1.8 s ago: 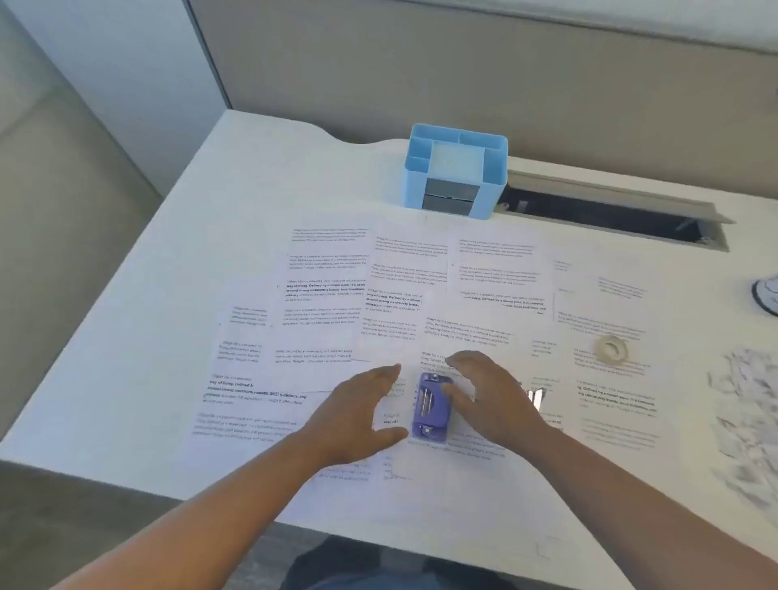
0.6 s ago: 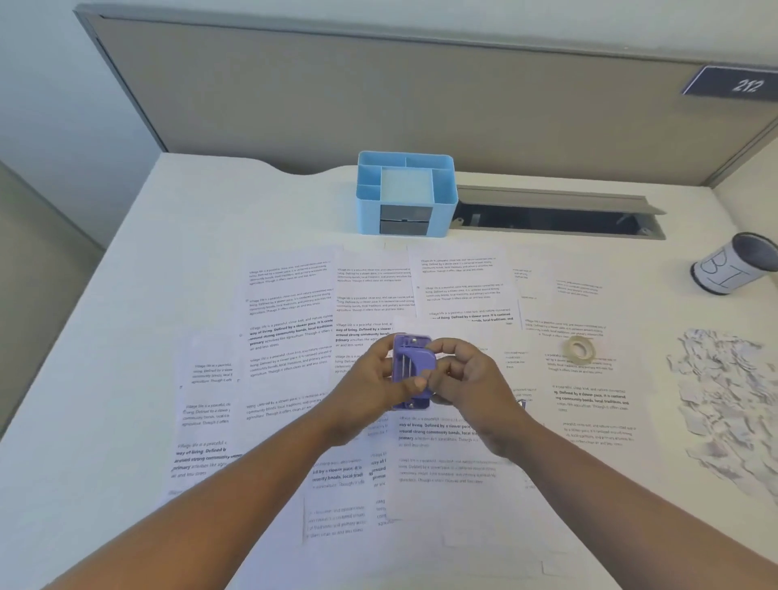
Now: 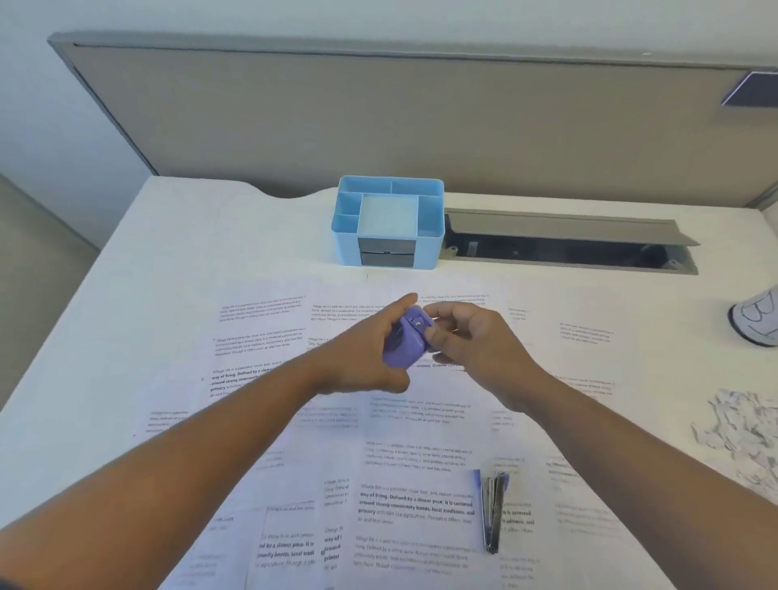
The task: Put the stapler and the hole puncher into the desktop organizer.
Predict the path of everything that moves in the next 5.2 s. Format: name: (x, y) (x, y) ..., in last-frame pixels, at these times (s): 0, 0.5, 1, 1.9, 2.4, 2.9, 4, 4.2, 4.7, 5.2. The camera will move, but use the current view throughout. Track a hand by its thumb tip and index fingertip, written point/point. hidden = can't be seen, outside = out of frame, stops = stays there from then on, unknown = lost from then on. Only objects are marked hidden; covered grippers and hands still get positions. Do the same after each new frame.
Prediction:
purple hole puncher: (407, 338) (431, 261) (440, 196) (427, 221) stops
small metal stapler: (491, 510) (491, 510) (491, 510) (491, 510) (491, 510) (491, 510) (481, 505) (445, 453) (396, 300) (369, 192)
left hand: (402, 382)/(416, 302) (412, 279)/(420, 220) (399, 243)/(396, 207) (393, 246)/(393, 205) (409, 285)/(417, 233) (452, 448)/(450, 402) (476, 474)/(468, 467) (445, 421)/(445, 418) (359, 273)/(350, 250) (362, 219)/(331, 190)
right hand: (427, 329)/(421, 315) (454, 251)/(443, 233) (453, 190)/(444, 190) (436, 216)/(430, 212) (456, 258)/(444, 235) (490, 447)/(484, 431) (495, 483)/(500, 473) (460, 436)/(473, 432) (414, 296)/(417, 300) (387, 195)/(387, 197)

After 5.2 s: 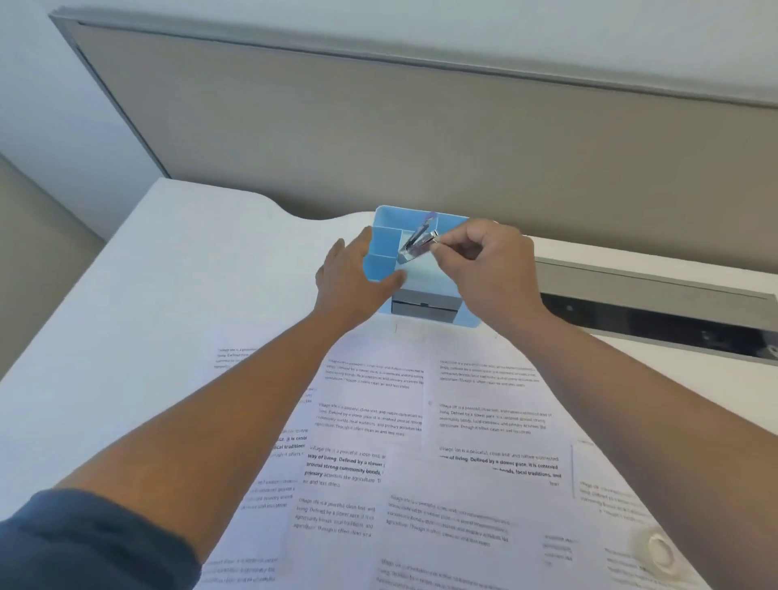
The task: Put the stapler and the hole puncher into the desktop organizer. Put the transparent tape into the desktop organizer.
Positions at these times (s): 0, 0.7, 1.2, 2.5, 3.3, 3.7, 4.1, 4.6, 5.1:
small metal stapler: (418, 241) (379, 244) stops
roll of transparent tape: (660, 553) hidden hidden (670, 561) (663, 544) (545, 471) (449, 324) (433, 260) (433, 266)
left hand: (402, 267)/(367, 225) (398, 272)/(361, 230) (405, 271)/(371, 244) outside/(648, 531) (632, 566)/(623, 522) (470, 495)/(467, 452) (405, 374)/(405, 314) (393, 334)/(400, 288) (400, 327)/(410, 273)
right hand: (441, 248)/(440, 252) (394, 249)/(396, 260) (434, 283)/(414, 274) outside/(695, 550) (655, 572)/(669, 547) (525, 487)/(541, 461) (435, 336)/(455, 316) (423, 275)/(444, 249) (428, 295)/(461, 251)

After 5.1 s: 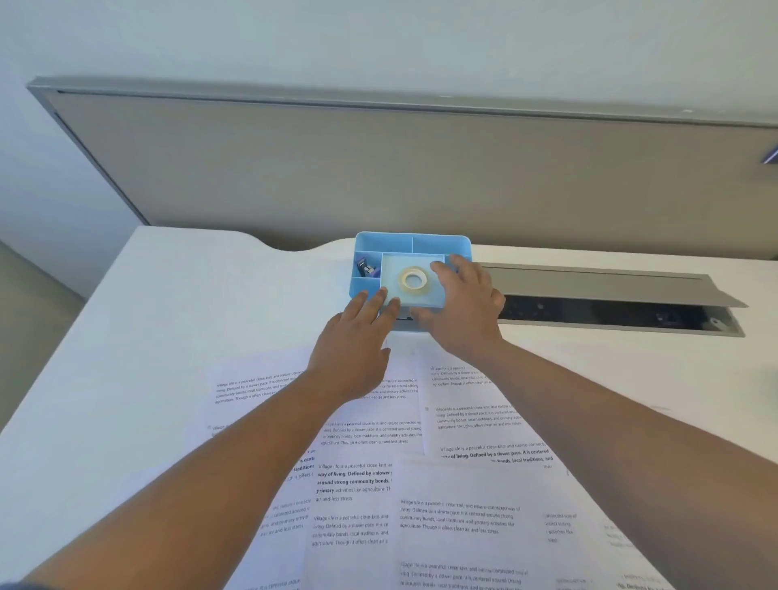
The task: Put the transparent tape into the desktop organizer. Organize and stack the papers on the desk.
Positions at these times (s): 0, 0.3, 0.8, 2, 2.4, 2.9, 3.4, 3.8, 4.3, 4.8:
stack of printed papers: (252, 455) (252, 455) (252, 455) (252, 455) (252, 455) (252, 455) (266, 490) (265, 488) (192, 505) (193, 547)
left hand: (391, 340)/(394, 290) (394, 350)/(398, 291) (419, 450)/(416, 377) outside outside outside outside/(166, 583) (194, 589)/(183, 576) outside outside
right hand: (412, 308)/(436, 265) (425, 342)/(449, 292) (461, 454)/(481, 388) outside outside outside/(268, 586) outside/(278, 571) (268, 567)/(291, 562) (268, 544)/(291, 548) (244, 537)/(236, 554)

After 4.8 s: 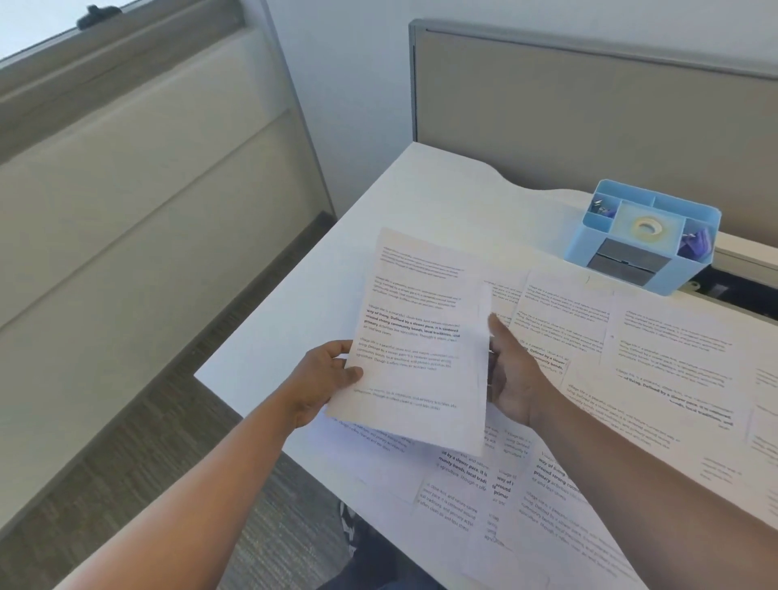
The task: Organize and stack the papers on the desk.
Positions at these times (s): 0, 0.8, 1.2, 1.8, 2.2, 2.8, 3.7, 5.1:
stack of printed papers: (416, 341) (407, 267) (427, 320) (438, 328) (440, 343) (471, 365) (467, 374) (421, 370)
printed paper sheet: (371, 444) (371, 444) (371, 444) (371, 444) (371, 444) (378, 390) (365, 348) hidden
left hand: (359, 376)/(366, 357) (358, 336)/(366, 300) (362, 338)/(361, 293) (390, 343)/(385, 319) (387, 349)/(392, 336) (369, 374)/(344, 352) (329, 322)/(323, 332) (364, 340)/(356, 327)
right hand: (476, 330)/(460, 344) (475, 324)/(467, 299) (476, 344)/(460, 318) (466, 358)/(464, 336) (472, 364)/(469, 352) (497, 374)/(497, 362) (492, 380)/(492, 371) (482, 329)/(454, 343)

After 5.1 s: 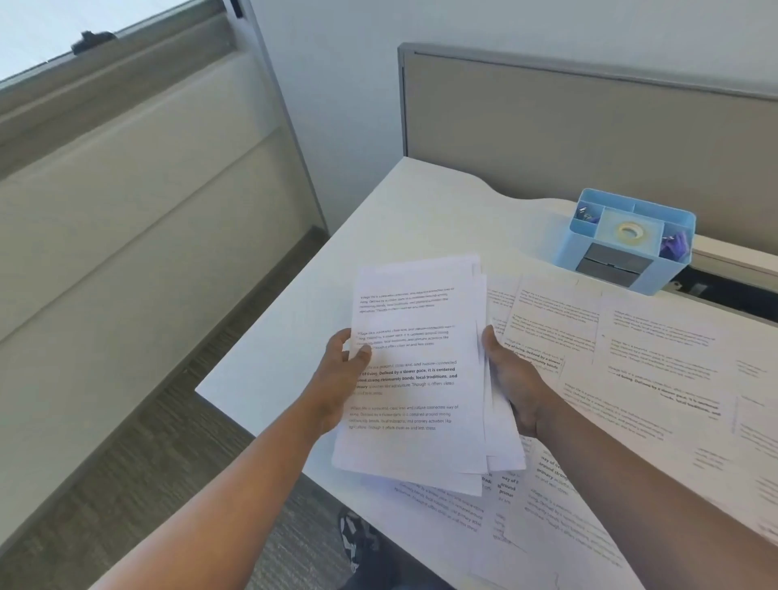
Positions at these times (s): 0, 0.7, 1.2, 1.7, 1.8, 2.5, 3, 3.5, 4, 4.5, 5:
stack of printed papers: (423, 375) (423, 307) (424, 337) (424, 339) (425, 346) (430, 340) (439, 353) (445, 384) (594, 450) (604, 442) (557, 398)
printed paper sheet: hidden (444, 472) (444, 472) (444, 472) (444, 472) (444, 472) (444, 472) (444, 472) (444, 472) (454, 451) (443, 444)
left hand: (367, 347)/(358, 335) (364, 325)/(369, 313) (362, 332)/(372, 312) (368, 348)/(368, 316) (369, 349)/(372, 318) (387, 356)/(389, 335) (390, 368)/(396, 354) (397, 383)/(399, 363) (430, 416)/(420, 384) (436, 409)/(419, 381) (420, 392)/(417, 403)
right hand: (481, 331)/(454, 347) (463, 344)/(459, 328) (460, 350)/(456, 336) (461, 366)/(457, 350) (459, 371)/(456, 353) (458, 371)/(458, 351) (466, 381)/(462, 365) (480, 408)/(477, 395) (613, 491)/(619, 474) (637, 470)/(635, 454) (586, 421)/(583, 408)

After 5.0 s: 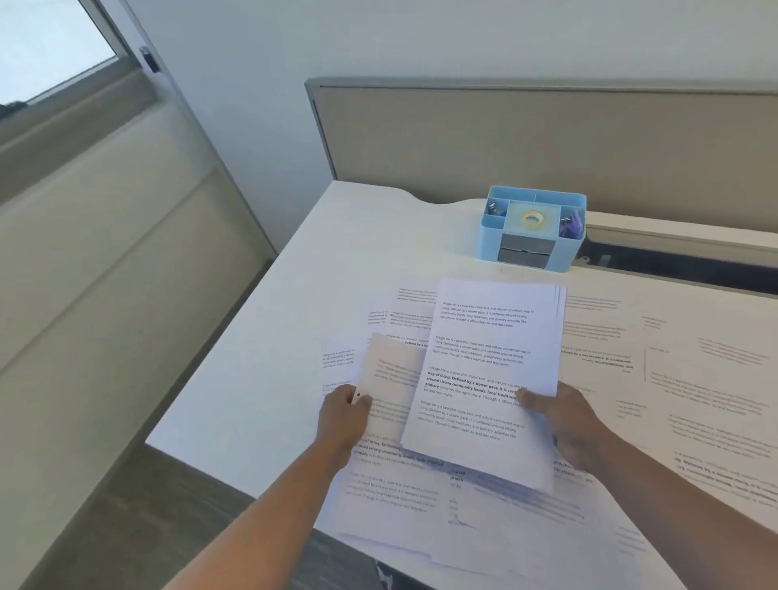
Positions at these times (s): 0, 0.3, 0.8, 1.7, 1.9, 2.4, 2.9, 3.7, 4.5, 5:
stack of printed papers: (489, 380) (471, 379) (464, 367) (403, 384) (423, 385) (427, 402) (427, 401) (393, 371) (429, 372) (454, 372)
printed paper sheet: (391, 444) (343, 372) (357, 355) hidden hidden hidden hidden hidden hidden hidden
printed paper sheet: (338, 371) (338, 371) (338, 371) (338, 371) (338, 371) (342, 410) (291, 335) (375, 368) hidden hidden
left hand: (365, 399)/(364, 410) (302, 334)/(306, 336) (318, 313)/(322, 317) (341, 355)/(342, 355) (327, 372)/(315, 364) (335, 391)/(336, 397) (280, 293)/(285, 295) (327, 347)/(332, 343) (336, 374)/(327, 349) (360, 365)/(356, 360)
right hand: (515, 395)/(513, 384) (495, 388)/(495, 378) (461, 366)/(458, 358) (433, 383)/(429, 374) (452, 387)/(449, 376) (454, 403)/(452, 394) (454, 403)/(449, 392) (431, 349)/(418, 350) (457, 373)/(458, 358) (482, 373)/(482, 359)

